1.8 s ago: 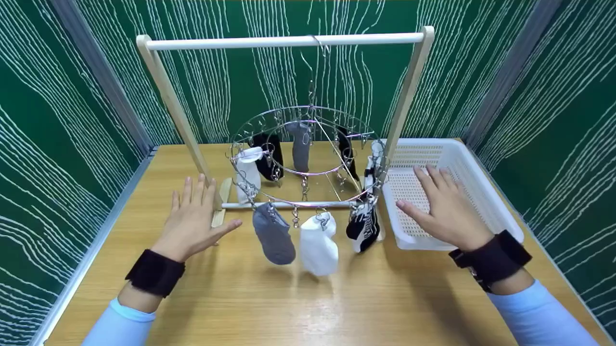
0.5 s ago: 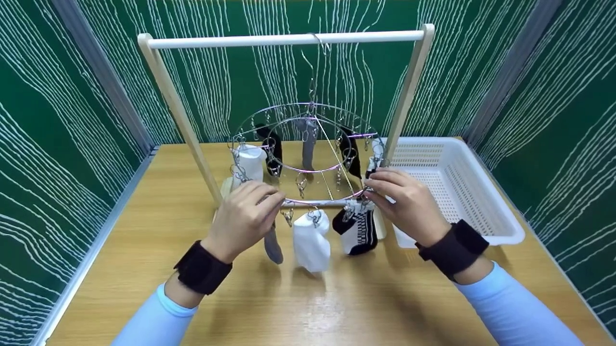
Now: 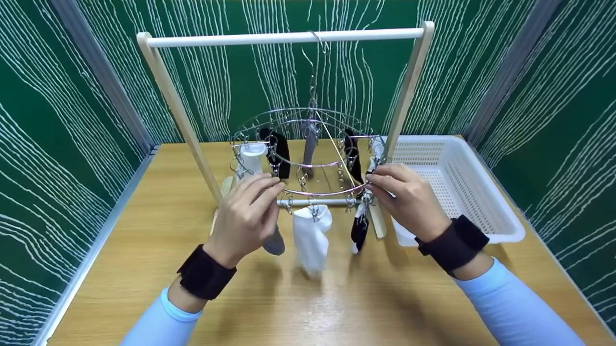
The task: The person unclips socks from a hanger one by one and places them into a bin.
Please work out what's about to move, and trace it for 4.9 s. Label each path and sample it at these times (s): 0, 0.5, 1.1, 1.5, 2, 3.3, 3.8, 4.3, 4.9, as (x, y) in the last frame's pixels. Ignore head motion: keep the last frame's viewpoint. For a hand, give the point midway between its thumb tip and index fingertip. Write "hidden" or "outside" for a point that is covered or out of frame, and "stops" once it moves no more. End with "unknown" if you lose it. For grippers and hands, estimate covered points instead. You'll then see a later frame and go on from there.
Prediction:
white sock: (311, 239) (311, 239) (311, 239) (311, 239) (311, 239) (320, 235) (321, 237) (322, 239) (324, 247)
left hand: (293, 191) (325, 212) (328, 210) (327, 211) (328, 207) stops
right hand: (380, 181) (378, 180) (379, 179) (380, 182) (385, 206) (334, 238) (336, 238) (338, 243) (346, 255)

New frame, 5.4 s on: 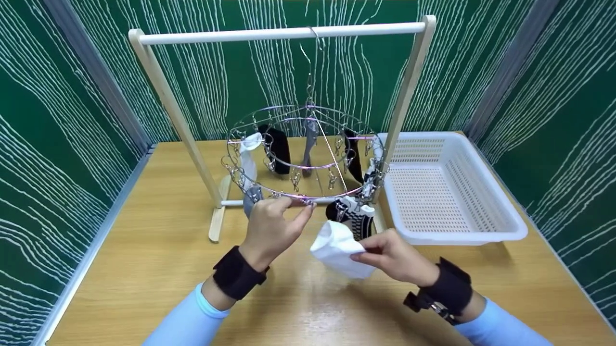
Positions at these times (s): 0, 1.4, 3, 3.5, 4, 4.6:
white sock: (341, 250) (415, 179) (422, 178) (409, 205) stops
right hand: (363, 256) (438, 185) (443, 167) (427, 197) (424, 202) (418, 174)

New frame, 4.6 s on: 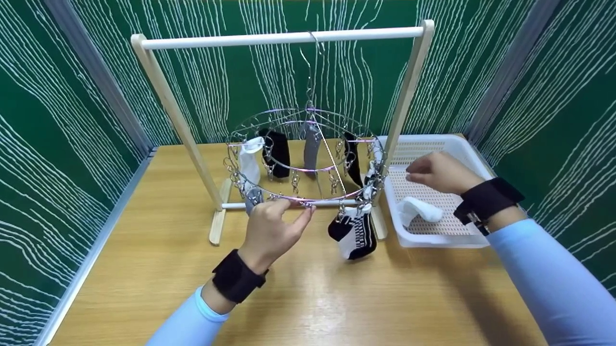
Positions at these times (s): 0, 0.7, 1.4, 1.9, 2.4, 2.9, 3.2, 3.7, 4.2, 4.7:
left hand: (321, 207) (318, 207) (314, 210) (311, 208) (315, 194) (295, 189) (284, 181) (269, 176) (266, 178) (297, 195)
right hand: (418, 176) (406, 167) (388, 170) (390, 168) (393, 164) (387, 170) (380, 175) (366, 185) (359, 187) (357, 187)

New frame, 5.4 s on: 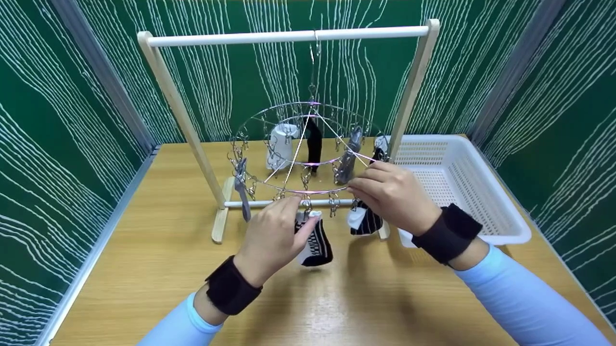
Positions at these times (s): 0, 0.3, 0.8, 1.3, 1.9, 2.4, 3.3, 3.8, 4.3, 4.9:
right hand: (361, 187) (361, 186) (362, 188) (374, 193) (356, 233) (342, 235) (344, 242) (343, 244) (340, 246) (344, 252)

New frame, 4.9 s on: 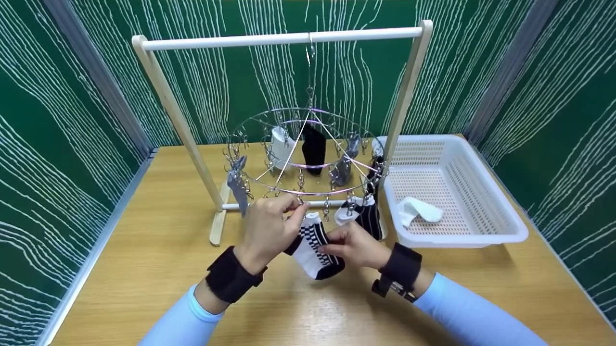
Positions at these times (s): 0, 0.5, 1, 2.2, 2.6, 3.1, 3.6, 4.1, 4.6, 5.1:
black and white checkered sock: (315, 248) (319, 259) (327, 261) (392, 187) (422, 163) (429, 163) (420, 183) (415, 205) (413, 206) (416, 217)
right hand: (342, 253) (352, 265) (361, 268) (415, 197) (443, 173) (449, 169) (436, 179) (432, 202) (432, 205) (424, 173)

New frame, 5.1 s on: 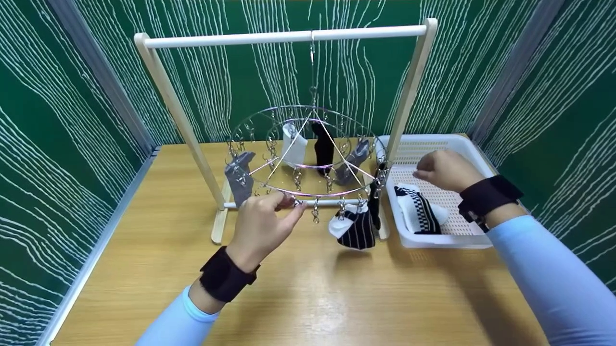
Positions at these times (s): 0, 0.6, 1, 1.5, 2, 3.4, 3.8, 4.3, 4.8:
left hand: (311, 204) (308, 203) (308, 203) (304, 206) (298, 197) (298, 182) (289, 176) (289, 179) (317, 207)
right hand: (427, 173) (419, 162) (394, 173) (390, 176) (391, 174) (373, 181) (365, 185) stops

